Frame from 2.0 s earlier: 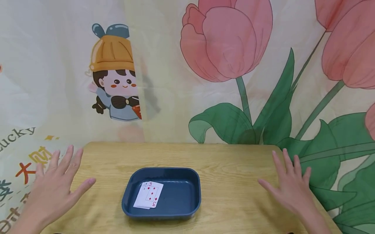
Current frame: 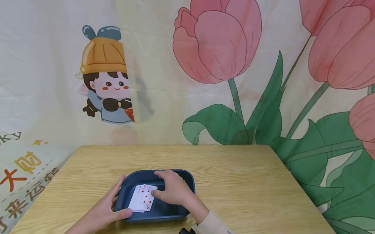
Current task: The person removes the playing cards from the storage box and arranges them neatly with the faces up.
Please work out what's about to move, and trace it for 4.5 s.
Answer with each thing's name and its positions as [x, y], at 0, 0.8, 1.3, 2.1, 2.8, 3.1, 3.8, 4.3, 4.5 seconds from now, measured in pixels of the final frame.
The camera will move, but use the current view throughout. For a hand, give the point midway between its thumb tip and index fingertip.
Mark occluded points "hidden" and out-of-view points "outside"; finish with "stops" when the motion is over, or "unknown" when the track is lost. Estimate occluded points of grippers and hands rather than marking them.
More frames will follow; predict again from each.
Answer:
three of diamonds card: [146, 198] [146, 198] [146, 198] [149, 196] [153, 193] [173, 183] [204, 173] stops
right hand: [144, 181] [137, 191] [136, 195] [139, 194] [144, 191] [163, 181] [194, 171] [191, 172] [191, 172]

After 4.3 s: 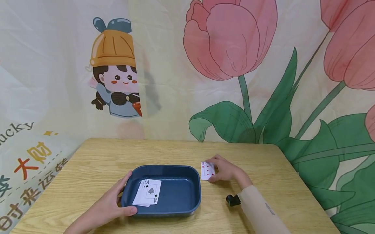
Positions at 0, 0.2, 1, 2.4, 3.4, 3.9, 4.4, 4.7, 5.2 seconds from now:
ace of spades card: [151, 191] [151, 191] [151, 191] [151, 191] [152, 192] [154, 192] [154, 191] [153, 191] [164, 184]
right hand: [197, 169] [197, 169] [197, 169] [171, 161] [141, 189] [144, 189] [143, 189] [144, 189] [154, 182]

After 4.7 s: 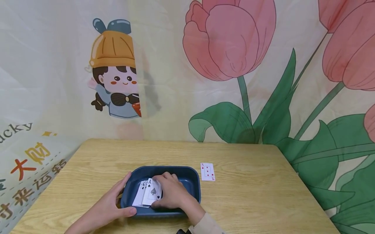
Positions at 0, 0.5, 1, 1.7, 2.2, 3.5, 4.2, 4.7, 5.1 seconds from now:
ace of spades card: [153, 192] [164, 184] [200, 172] [224, 173] stops
right hand: [143, 190] [154, 183] [189, 171] [212, 172] [212, 171] [212, 171] [210, 162] [174, 168] [148, 182]

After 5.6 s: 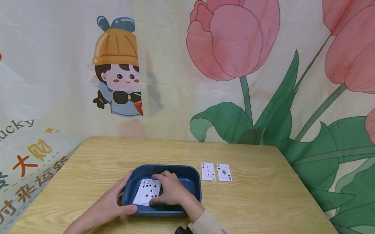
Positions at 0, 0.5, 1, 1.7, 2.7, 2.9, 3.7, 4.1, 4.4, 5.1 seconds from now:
five of spades card: [151, 191] [153, 191] [155, 192] [155, 190] [215, 164] [227, 163] [240, 173] stops
right hand: [142, 187] [144, 188] [146, 190] [147, 188] [205, 163] [216, 162] [229, 172] stops

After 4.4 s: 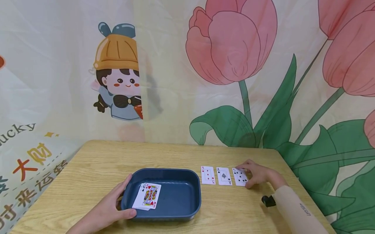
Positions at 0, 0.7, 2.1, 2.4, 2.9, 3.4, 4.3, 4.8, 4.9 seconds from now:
hearts face card: [151, 195] [151, 195] [151, 195] [151, 195] [151, 195] [153, 195] [157, 194] stops
right hand: [229, 176] [229, 176] [171, 172] [152, 181] [146, 187] [145, 192] [147, 193] stops

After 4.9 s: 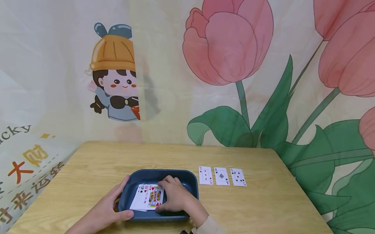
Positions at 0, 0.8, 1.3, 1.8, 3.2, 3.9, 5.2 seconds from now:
hearts face card: [155, 197] [160, 196] [170, 191] [199, 180] [256, 177] [253, 178] [254, 179]
right hand: [147, 195] [152, 194] [162, 188] [191, 178] [245, 177] [242, 178] [235, 168]

